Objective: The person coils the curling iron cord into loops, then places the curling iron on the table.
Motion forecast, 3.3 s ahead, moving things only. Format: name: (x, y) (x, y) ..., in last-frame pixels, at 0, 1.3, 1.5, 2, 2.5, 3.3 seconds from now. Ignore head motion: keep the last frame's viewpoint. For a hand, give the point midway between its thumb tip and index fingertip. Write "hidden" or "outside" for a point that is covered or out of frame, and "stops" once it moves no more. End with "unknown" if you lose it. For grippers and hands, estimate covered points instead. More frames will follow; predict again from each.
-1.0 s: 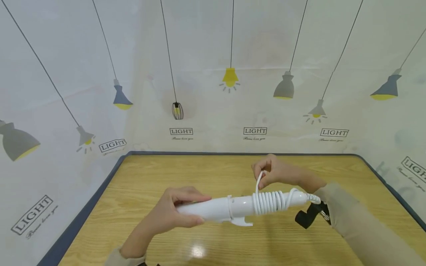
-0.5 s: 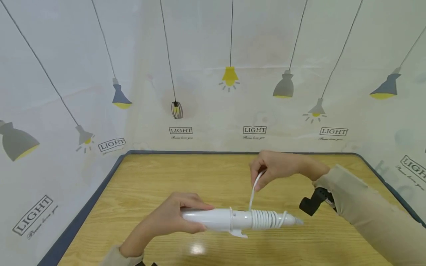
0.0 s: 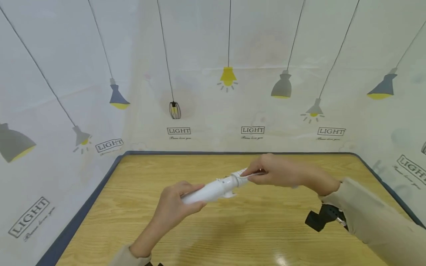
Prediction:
white curling iron with cord: (233, 182) (240, 197) (243, 215) (244, 228) (238, 195) (242, 205)
left hand: (206, 192) (209, 199) (210, 209) (215, 218) (218, 198) (224, 202)

